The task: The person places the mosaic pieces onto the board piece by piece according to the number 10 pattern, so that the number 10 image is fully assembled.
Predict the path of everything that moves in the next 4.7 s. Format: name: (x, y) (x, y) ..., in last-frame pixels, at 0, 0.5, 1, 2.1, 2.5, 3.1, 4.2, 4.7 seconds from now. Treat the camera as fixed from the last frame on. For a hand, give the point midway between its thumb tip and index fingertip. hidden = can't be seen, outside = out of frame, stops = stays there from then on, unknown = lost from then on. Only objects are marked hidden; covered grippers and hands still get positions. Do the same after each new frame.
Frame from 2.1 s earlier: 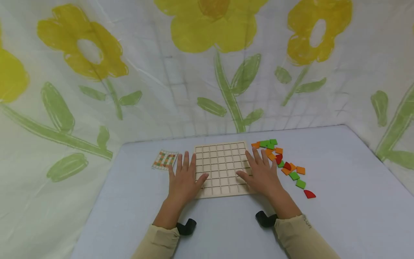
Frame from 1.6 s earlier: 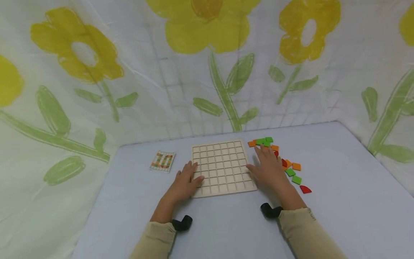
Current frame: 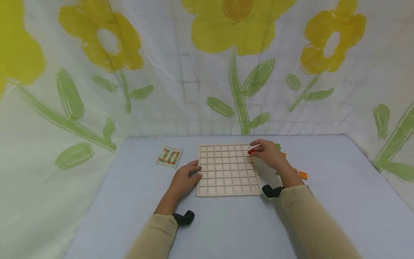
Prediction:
red quarter-circle tile: (251, 152) (239, 151) stops
green square tile: (274, 150) (274, 150) (274, 150) (275, 149) (274, 150) (241, 159) stops
right hand: (248, 150) (235, 152) (235, 151) (268, 147) (269, 150) (237, 160) (267, 156) (259, 157)

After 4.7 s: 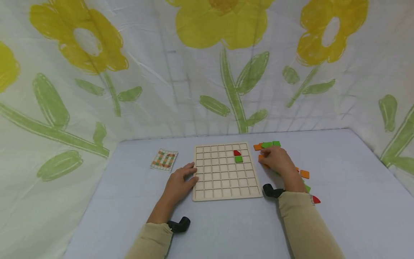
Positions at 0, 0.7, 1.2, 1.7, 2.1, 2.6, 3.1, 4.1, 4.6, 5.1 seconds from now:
orange square tile: (261, 158) (240, 166) stops
green square tile: (266, 145) (266, 145) (266, 145) (265, 151) (261, 157) (244, 169) (241, 174) stops
red quarter-circle tile: (280, 162) (280, 162) (280, 162) (280, 162) (280, 162) (280, 162) (280, 162) (278, 161) (250, 170) (243, 182)
right hand: (257, 156) (238, 167) (241, 160) (258, 154) (256, 158) (240, 172) (241, 174) (275, 163) (247, 170) (240, 179)

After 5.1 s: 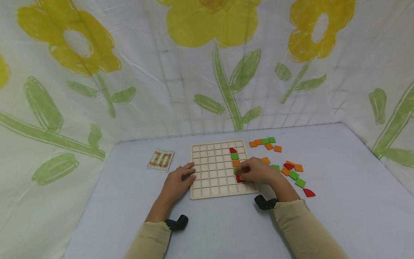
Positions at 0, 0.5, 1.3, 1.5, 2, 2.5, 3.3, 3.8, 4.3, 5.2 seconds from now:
orange square tile: (265, 160) (265, 160) (265, 160) (265, 160) (265, 160) (265, 160) (265, 160) (263, 162) (245, 165) (231, 179)
right hand: (236, 177) (235, 177) (237, 179) (238, 178) (236, 177) (234, 179) (263, 159) (263, 164) (246, 167) (228, 180)

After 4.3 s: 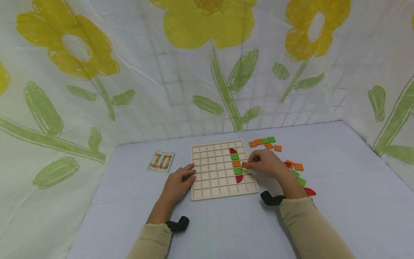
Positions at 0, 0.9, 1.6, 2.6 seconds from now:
orange square tile: (245, 165) (231, 180) stops
red quarter-circle tile: (288, 165) (288, 165) (288, 165) (274, 154)
right hand: (245, 167) (228, 181) (242, 168) (270, 157)

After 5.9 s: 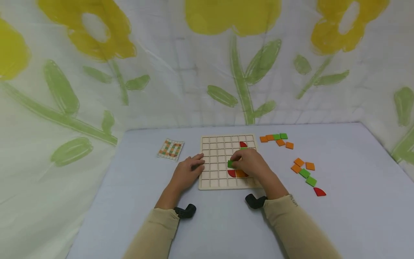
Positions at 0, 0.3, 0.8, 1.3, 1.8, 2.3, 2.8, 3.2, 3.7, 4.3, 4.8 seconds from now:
orange square tile: (289, 145) (289, 145) (289, 145) (284, 147) (255, 149) (229, 157) stops
right hand: (229, 163) (227, 165) (241, 154) (277, 148) (252, 149) (226, 156) (227, 157) (256, 140) (275, 144) (274, 140) (275, 141)

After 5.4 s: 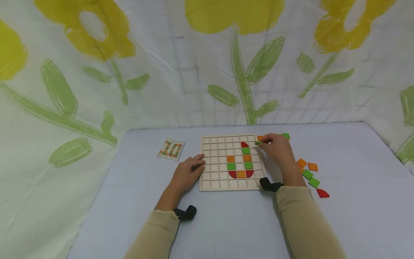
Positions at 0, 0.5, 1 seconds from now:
green square tile: (258, 143) (229, 151) (229, 151)
right hand: (257, 144) (228, 150) (233, 147)

